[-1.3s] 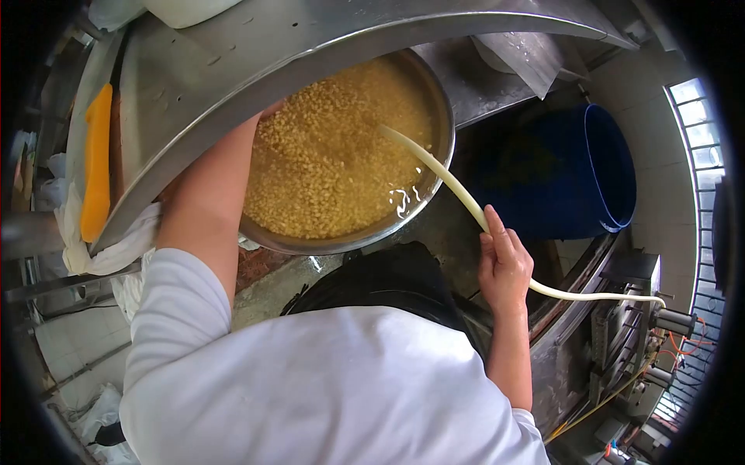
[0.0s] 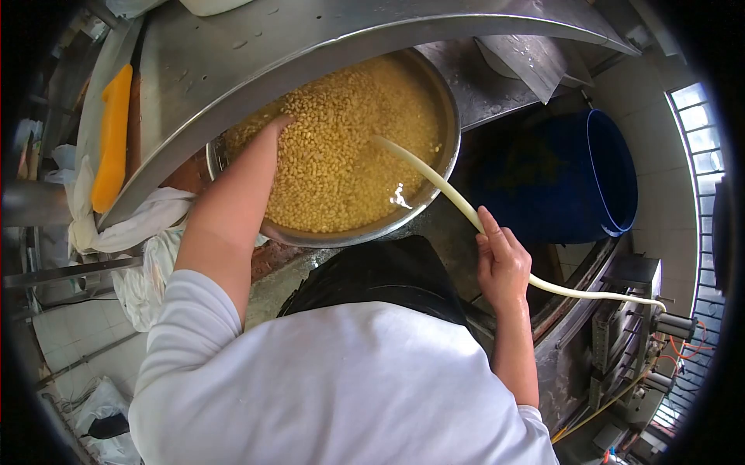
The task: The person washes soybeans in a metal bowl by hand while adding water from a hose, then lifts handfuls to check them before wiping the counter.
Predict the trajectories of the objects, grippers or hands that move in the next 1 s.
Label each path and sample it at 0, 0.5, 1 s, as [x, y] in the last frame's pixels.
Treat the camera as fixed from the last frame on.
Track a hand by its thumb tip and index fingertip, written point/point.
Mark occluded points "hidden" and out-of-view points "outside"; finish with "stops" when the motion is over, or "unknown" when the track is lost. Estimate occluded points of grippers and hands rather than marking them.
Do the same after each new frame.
left hand: [310, 107]/[308, 105] [324, 101]/[323, 103] [347, 99]/[347, 97]

